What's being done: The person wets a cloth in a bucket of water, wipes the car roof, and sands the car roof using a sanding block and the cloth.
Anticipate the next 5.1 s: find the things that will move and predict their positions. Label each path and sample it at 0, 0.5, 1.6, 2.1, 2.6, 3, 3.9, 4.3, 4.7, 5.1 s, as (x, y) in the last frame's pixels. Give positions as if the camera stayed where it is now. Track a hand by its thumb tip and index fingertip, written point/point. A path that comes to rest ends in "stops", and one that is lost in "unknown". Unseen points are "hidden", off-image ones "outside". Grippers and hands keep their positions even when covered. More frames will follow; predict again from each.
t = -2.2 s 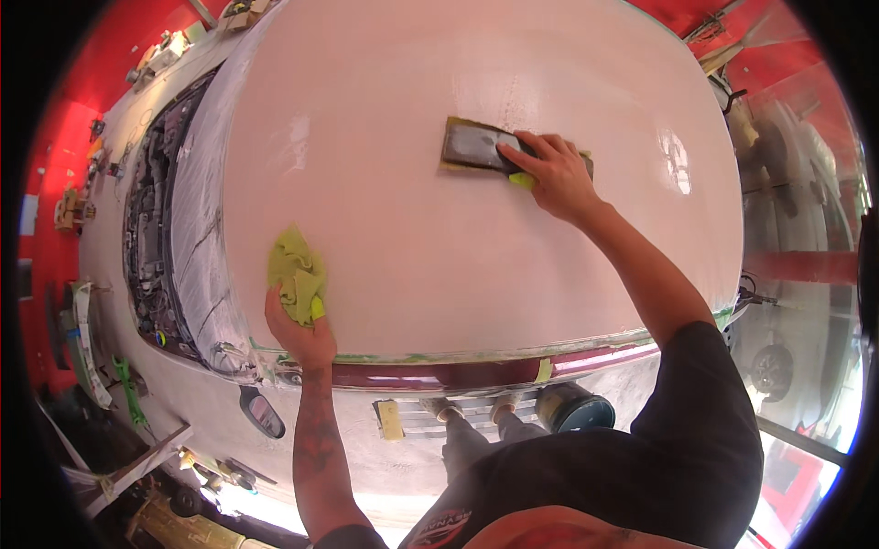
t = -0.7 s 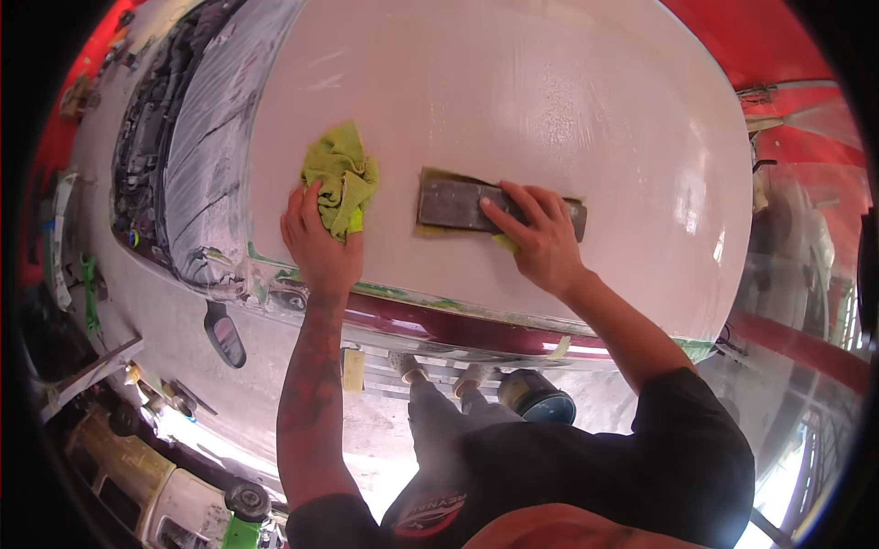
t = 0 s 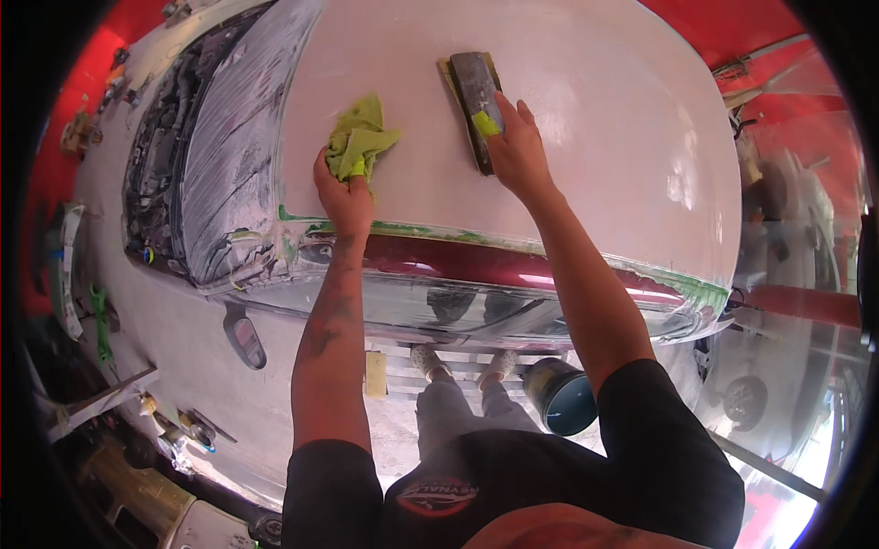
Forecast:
dark sanding block with sandpaper: (478, 110) (487, 111) hidden (421, 125) (365, 121) (367, 118) (418, 115) (373, 41) (401, 35) (475, 114)
green microfiber cloth: (358, 140) (602, 201) (602, 184) (523, 41) (494, 81) (419, 64) (535, 94) (534, 94) (542, 91) (555, 87)
left hand: (356, 169)/(329, 144) (520, 149)/(483, 97) (425, 140)/(426, 96) (427, 137)/(436, 106) (366, 141)/(376, 104) (361, 147)/(372, 109) (406, 131)/(413, 94) (375, 64)/(374, 37) (398, 63)/(400, 35) (471, 135)/(480, 100)
right hand: (488, 134)/(493, 98) (648, 182)/(615, 159) (599, 216)/(598, 185) (518, 41)/(527, 19) (493, 111)/(490, 69) (430, 76)/(435, 46) (540, 112)/(547, 91) (541, 113)/(547, 94) (544, 107)/(555, 87) (550, 99)/(568, 81)

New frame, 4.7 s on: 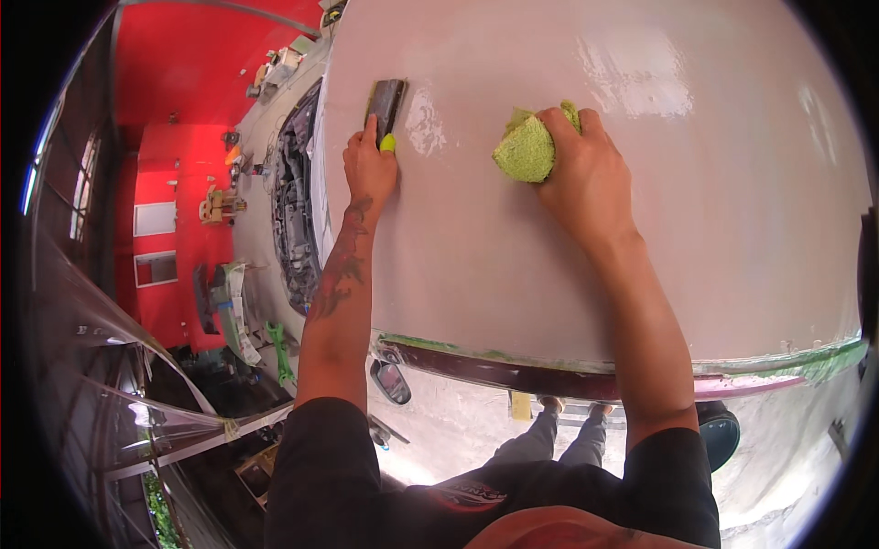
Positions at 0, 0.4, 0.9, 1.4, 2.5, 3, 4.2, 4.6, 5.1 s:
dark sanding block with sandpaper: (379, 132) (470, 207) (509, 185) (469, 185) (403, 209) (412, 198) (428, 231) (400, 195) (442, 213)
green microfiber cloth: (530, 145) (541, 132) (610, 101) (576, 118) (581, 119) (584, 111) stops
left hand: (393, 162)/(378, 132) (477, 233)/(467, 189) (507, 214)/(502, 167) (460, 212)/(454, 173) (401, 231)/(388, 197) (416, 229)/(401, 195) (430, 253)/(410, 219) (415, 216)/(391, 186) (450, 237)/(430, 203)
right hand: (546, 165)/(544, 131) (543, 155)/(556, 111) (589, 123)/(614, 87) (580, 139)/(592, 103) (579, 142)/(591, 102) (579, 125)/(597, 89) (568, 118)/(593, 81) (573, 119)/(597, 83) (574, 122)/(596, 86)

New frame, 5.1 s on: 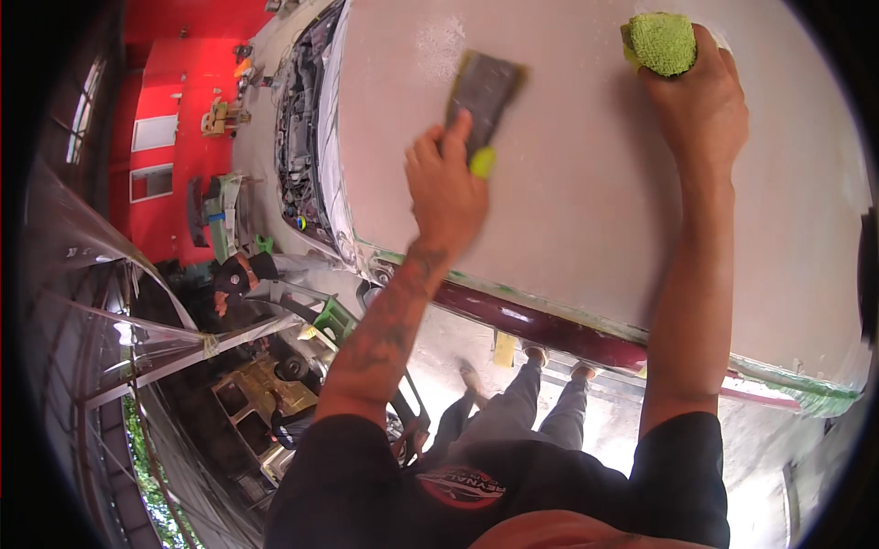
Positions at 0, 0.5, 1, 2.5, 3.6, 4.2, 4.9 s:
dark sanding block with sandpaper: (472, 121) (497, 169) (481, 156) (451, 42) (405, 7) (424, 59) (421, 27)
left hand: (477, 150)/(461, 107) (491, 180)/(478, 135) (472, 178)/(456, 137) (466, 79)/(453, 42) (418, 33)/(402, 7) (429, 76)/(416, 43) (422, 53)/(415, 22)
right hand: (648, 57)/(677, 32) (647, 58)/(677, 33) (648, 57)/(680, 31) (646, 63)/(678, 36) (656, 74)/(675, 42) (653, 78)/(674, 45) (650, 81)/(672, 50)

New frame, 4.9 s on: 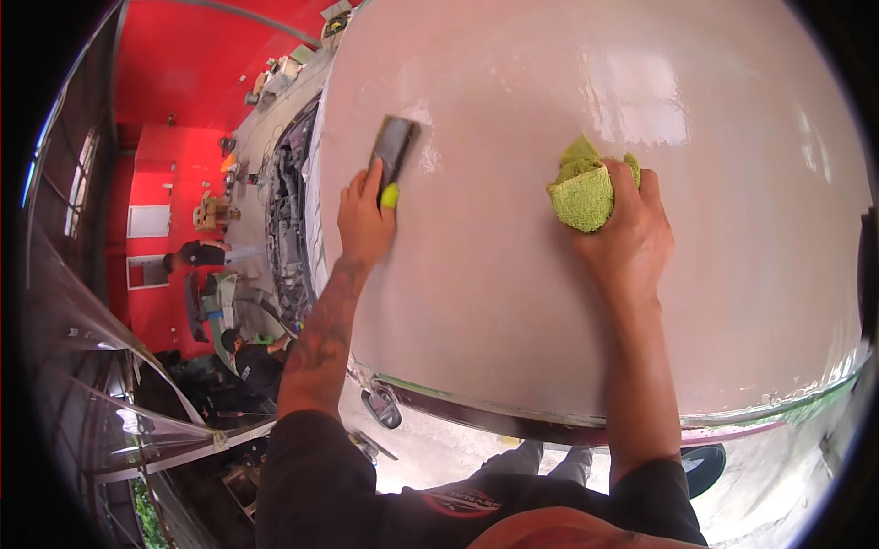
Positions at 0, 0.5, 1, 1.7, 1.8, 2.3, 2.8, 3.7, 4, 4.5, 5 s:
dark sanding block with sandpaper: (385, 170) (363, 167) (351, 165) (366, 108) (396, 145) (410, 116) (378, 127) (347, 123) (370, 203) (367, 208) (373, 192)
green microfiber cloth: (584, 188) (587, 190) (590, 190) (586, 188) (584, 188) (583, 186) (590, 186) (607, 179) (603, 182) (593, 186) (591, 187)
left hand: (390, 196)/(379, 165) (371, 191)/(356, 164) (357, 176)/(345, 153) (376, 127)/(365, 105) (401, 173)/(391, 140) (414, 142)/(409, 109) (385, 154)/(375, 124) (359, 147)/(348, 131) (382, 223)/(368, 197) (376, 234)/(362, 204) (381, 221)/(369, 188)
right hand: (584, 210)/(600, 177) (585, 207)/(603, 170) (584, 207)/(603, 165) (584, 207)/(600, 170) (586, 207)/(601, 170) (589, 207)/(601, 173) (590, 205)/(604, 167) (581, 190)/(623, 151) (580, 190)/(618, 154) (572, 194)/(605, 160) (570, 193)/(604, 160)

